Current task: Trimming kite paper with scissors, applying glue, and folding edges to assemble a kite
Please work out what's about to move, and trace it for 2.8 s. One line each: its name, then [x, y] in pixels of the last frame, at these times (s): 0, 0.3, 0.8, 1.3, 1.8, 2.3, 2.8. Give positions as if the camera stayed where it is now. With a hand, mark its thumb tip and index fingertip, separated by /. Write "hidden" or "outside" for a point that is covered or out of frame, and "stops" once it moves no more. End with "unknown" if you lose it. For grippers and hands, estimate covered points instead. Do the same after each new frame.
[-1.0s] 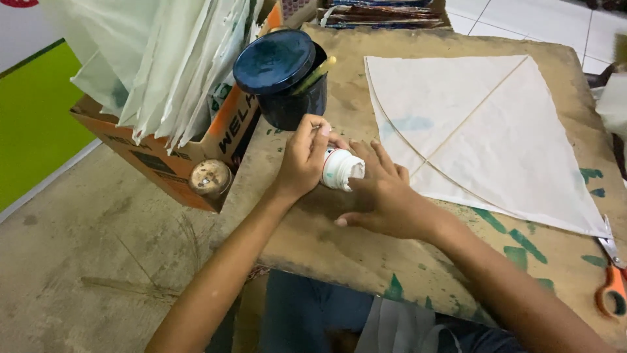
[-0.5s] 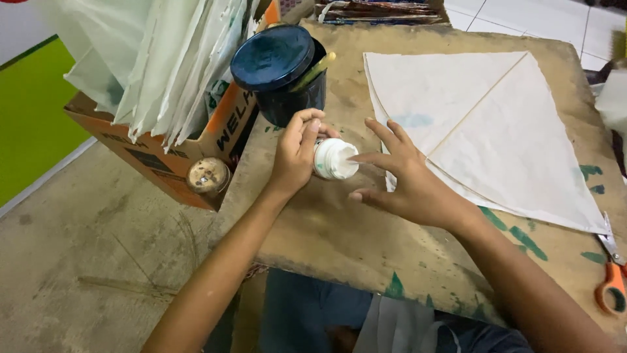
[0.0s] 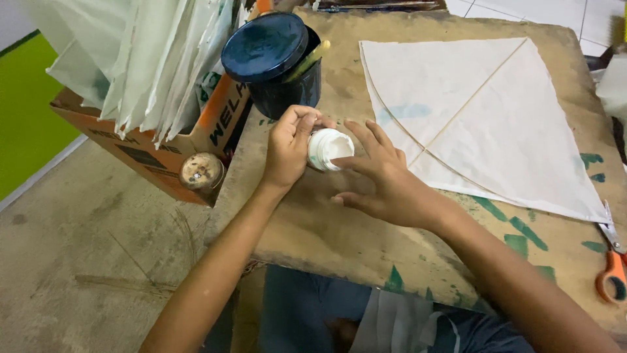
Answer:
small white glue jar: [328, 150] [329, 149] [328, 146] [305, 142] stops
left hand: [312, 112]/[323, 118] [313, 111]/[323, 116] [311, 110]/[317, 109] [242, 87]/[243, 88] [369, 150]/[391, 131] [403, 164]/[423, 150] [399, 172]/[410, 152]
right hand: [338, 202]/[330, 170] [342, 197]/[334, 166] [351, 187]/[343, 150] [391, 202]/[383, 172] [402, 207]/[411, 149] [416, 223]/[420, 170] [417, 229]/[421, 180]

